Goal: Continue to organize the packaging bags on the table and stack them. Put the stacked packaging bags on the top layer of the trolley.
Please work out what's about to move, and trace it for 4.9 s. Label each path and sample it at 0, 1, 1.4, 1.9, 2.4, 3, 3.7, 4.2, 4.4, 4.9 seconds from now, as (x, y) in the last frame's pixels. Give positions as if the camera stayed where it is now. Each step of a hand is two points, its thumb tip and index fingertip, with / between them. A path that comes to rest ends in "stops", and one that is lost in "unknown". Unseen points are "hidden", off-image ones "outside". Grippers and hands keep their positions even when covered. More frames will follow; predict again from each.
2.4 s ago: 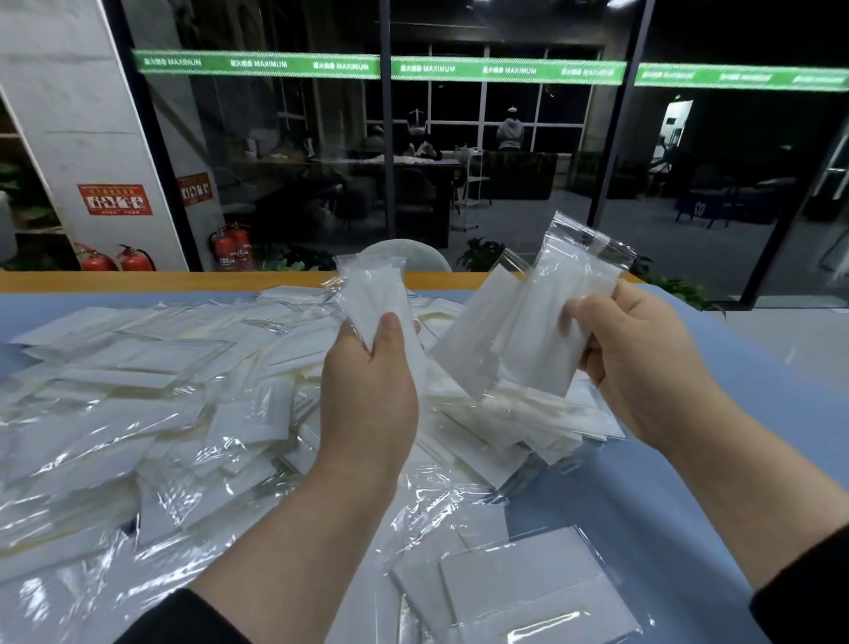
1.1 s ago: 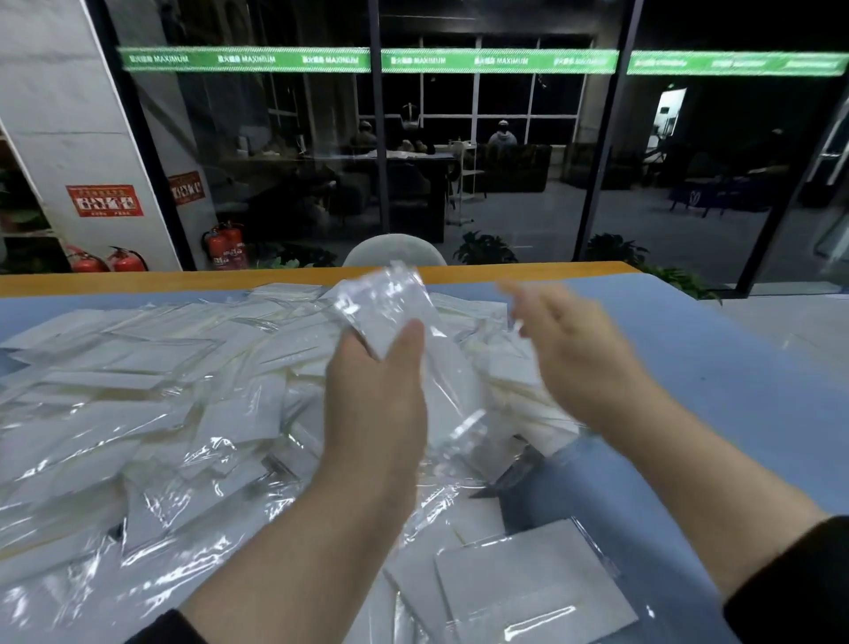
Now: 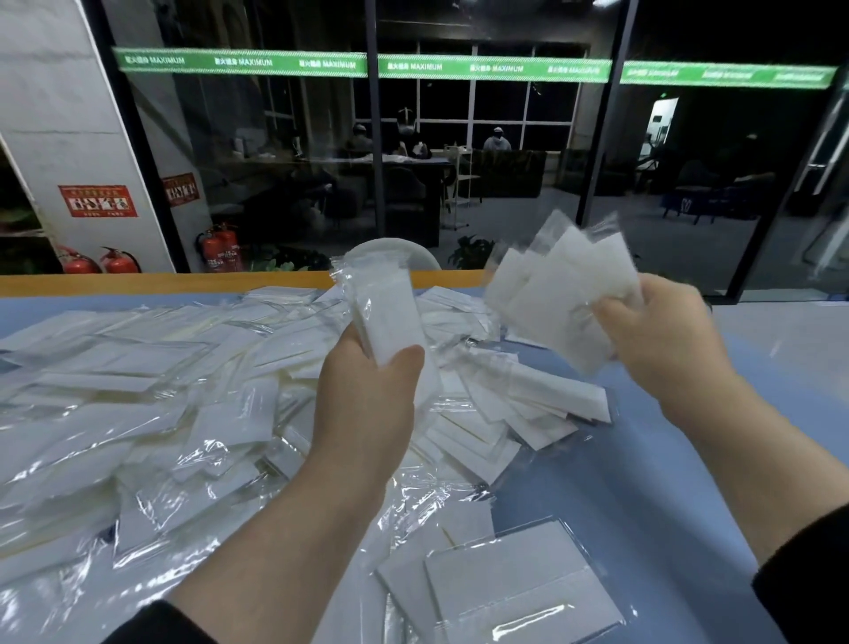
stack of white packets in clear bags: (391, 319) (414, 324) (759, 369) (812, 542) outside outside hidden hidden hidden hidden
left hand: (416, 342)/(410, 332) (459, 322)/(483, 325) (541, 234)/(532, 245) (739, 436)/(741, 475) (784, 420)/(801, 456) (799, 406)/(817, 431) unknown
right hand: (603, 301)/(597, 315) (452, 338)/(446, 334) (800, 422)/(824, 390) (845, 573)/(836, 502) (847, 589)/outside outside unknown

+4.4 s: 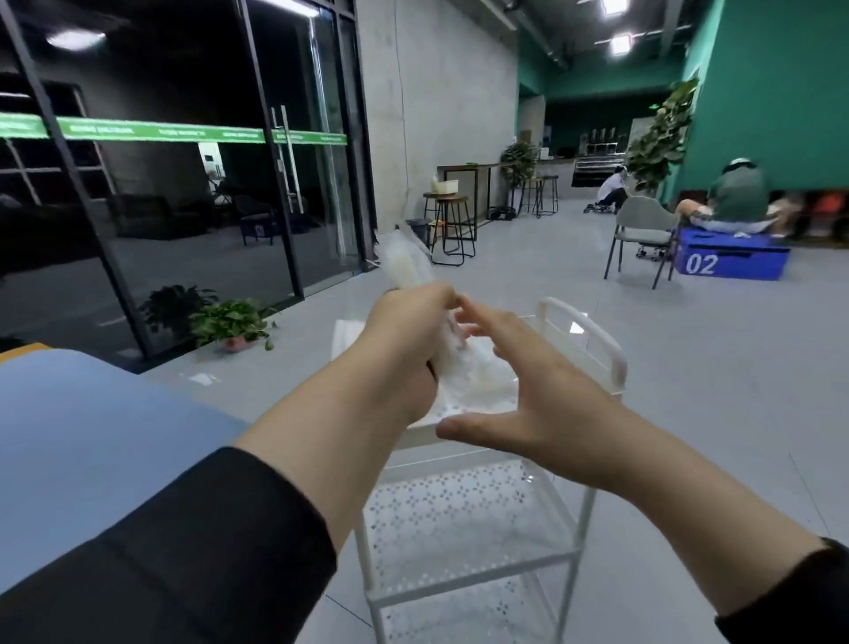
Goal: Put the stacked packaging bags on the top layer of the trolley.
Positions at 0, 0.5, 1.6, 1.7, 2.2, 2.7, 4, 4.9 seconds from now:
stack of white packets in clear bags: (422, 289) (523, 290) (558, 282) (559, 282) (546, 281) (512, 306) (551, 273) (508, 316)
left hand: (456, 304)/(458, 305) (519, 249)/(539, 300) (532, 377)/(534, 370) (526, 373)/(521, 371) (493, 358)/(467, 354) (488, 359)/(466, 354) (510, 385)/(513, 373) (467, 332)/(479, 337)
right hand: (439, 426)/(448, 298) (527, 316)/(516, 306) (574, 290)/(574, 296) (575, 290)/(575, 294) (564, 295)/(563, 298) (530, 314)/(538, 330) (565, 279)/(560, 289) (523, 321)/(535, 339)

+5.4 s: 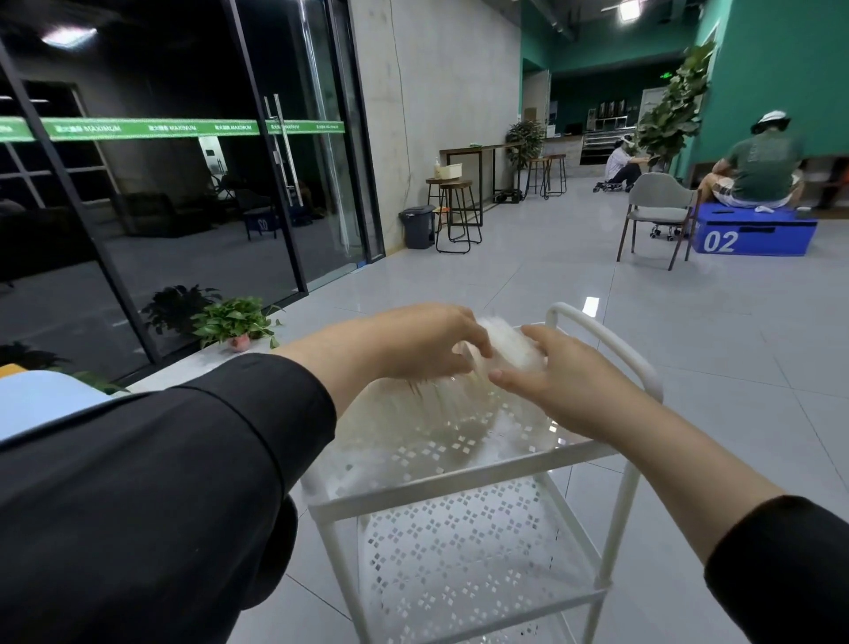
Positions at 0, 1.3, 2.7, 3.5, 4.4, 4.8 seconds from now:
stack of white packets in clear bags: (509, 348) (503, 354) (507, 371) (495, 369) (477, 379) hidden
left hand: (469, 359)/(488, 357) (455, 327)/(454, 330) (517, 392)/(485, 344) (518, 392)/(493, 321) (445, 336)/(430, 323) outside
right hand: (487, 371)/(506, 338) (501, 371)/(503, 356) (499, 412)/(502, 347) (506, 350)/(505, 378) (499, 291)/(486, 285) outside

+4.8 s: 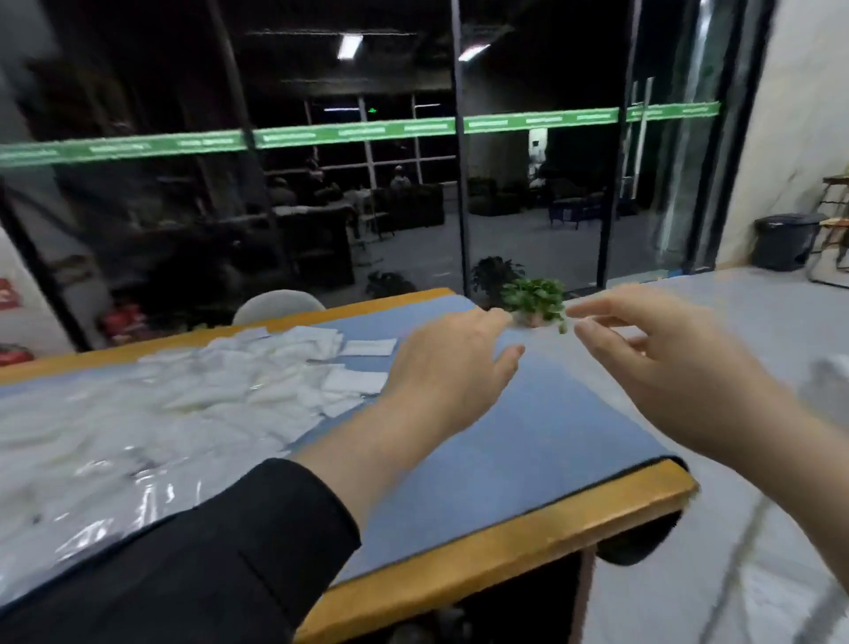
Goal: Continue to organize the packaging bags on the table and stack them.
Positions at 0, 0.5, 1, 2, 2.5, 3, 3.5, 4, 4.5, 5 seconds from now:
stack of white packets in clear bags: hidden hidden hidden (218, 344) (215, 387) (209, 414) (201, 417) (208, 414) (212, 425) (141, 385)
left hand: (516, 339)/(505, 315) (181, 414)/(179, 395) (187, 427)/(190, 400) (124, 371)/(146, 366) (109, 387)/(123, 382) (152, 382)/(180, 397) (149, 382)/(165, 404) (183, 400)/(181, 399) (186, 394)/(198, 401) (141, 393)/(129, 377)
right hand: (581, 316)/(560, 312) (230, 410)/(248, 375) (222, 435)/(248, 394) (234, 357)/(216, 355) (242, 403)/(231, 399) (216, 423)/(235, 377) (210, 431)/(219, 403) (216, 418)/(215, 391) (222, 427)/(202, 400) (217, 391)/(238, 375)

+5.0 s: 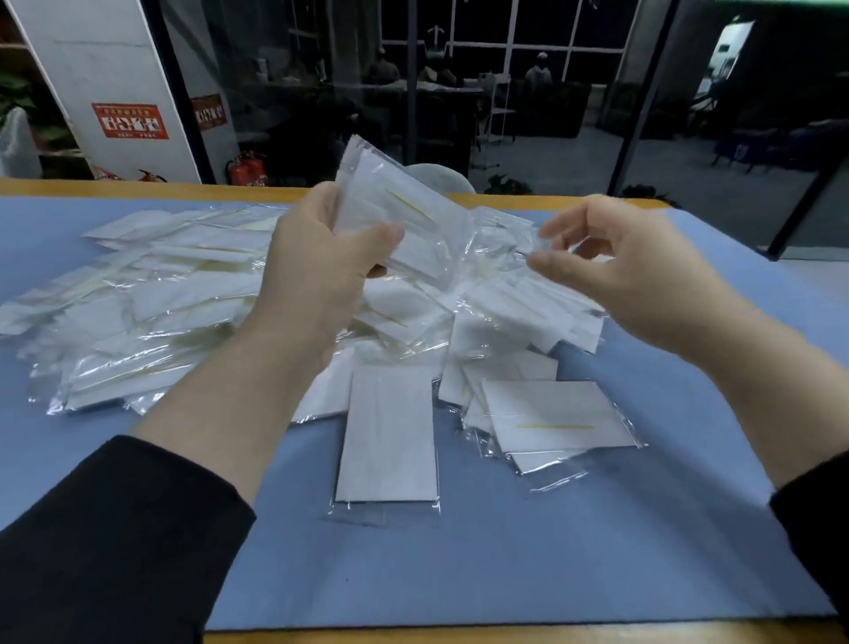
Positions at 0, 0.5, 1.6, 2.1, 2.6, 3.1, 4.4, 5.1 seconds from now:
stack of white packets in clear bags: (402, 219) (411, 247) (414, 235) (411, 227) (467, 256) (440, 235) (426, 262) (434, 241)
left hand: (400, 230)/(389, 203) (397, 257)/(384, 161) (405, 237)/(401, 213) (402, 240)/(400, 213) (402, 176)/(470, 220) (444, 261)/(441, 264) (441, 243)/(461, 238) (441, 266)/(449, 249)
right hand: (524, 255)/(538, 238) (551, 446)/(554, 396) (500, 412)/(529, 363) (550, 323)/(600, 347) (495, 262)/(494, 261) (522, 343)/(547, 267) (466, 226)/(463, 275) (571, 335)/(561, 323)

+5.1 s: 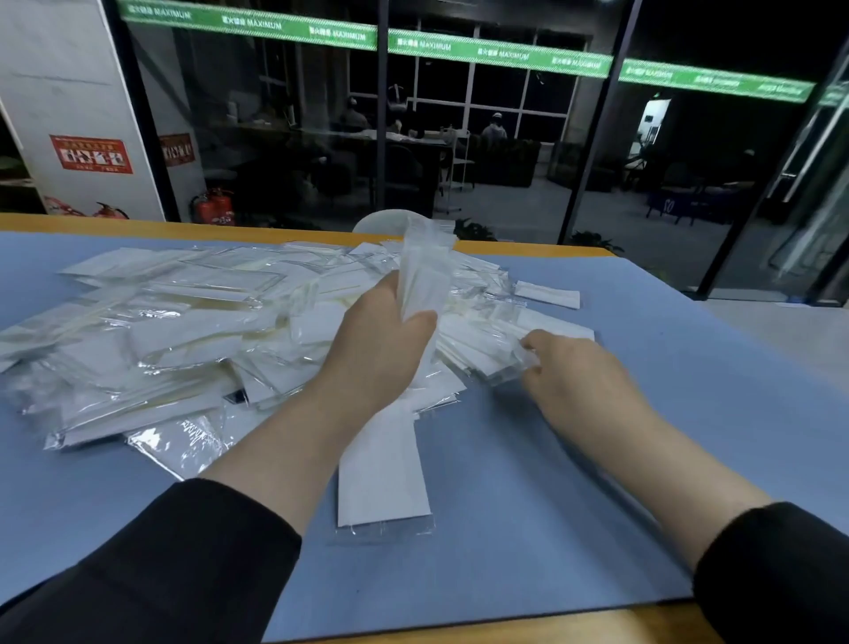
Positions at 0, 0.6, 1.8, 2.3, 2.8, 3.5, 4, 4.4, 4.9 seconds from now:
stack of white packets in clear bags: (422, 285) (424, 311) (415, 299) (390, 284) (366, 284) (349, 284) (427, 300) (442, 263) (633, 422)
left hand: (428, 307)/(434, 292) (412, 263)/(434, 284) (436, 307)/(426, 283) (408, 265)/(415, 270) (390, 278)/(382, 270) (367, 260)/(356, 257) (449, 264)/(445, 267) (468, 259)/(465, 243) (619, 326)/(599, 374)
right hand: (537, 366)/(529, 355) (466, 298)/(456, 281) (577, 276)/(574, 288) (483, 284)/(481, 282) (467, 291)/(473, 291) (462, 308)/(469, 308) (458, 292)/(447, 248) (464, 317)/(464, 273) (639, 445)/(625, 392)

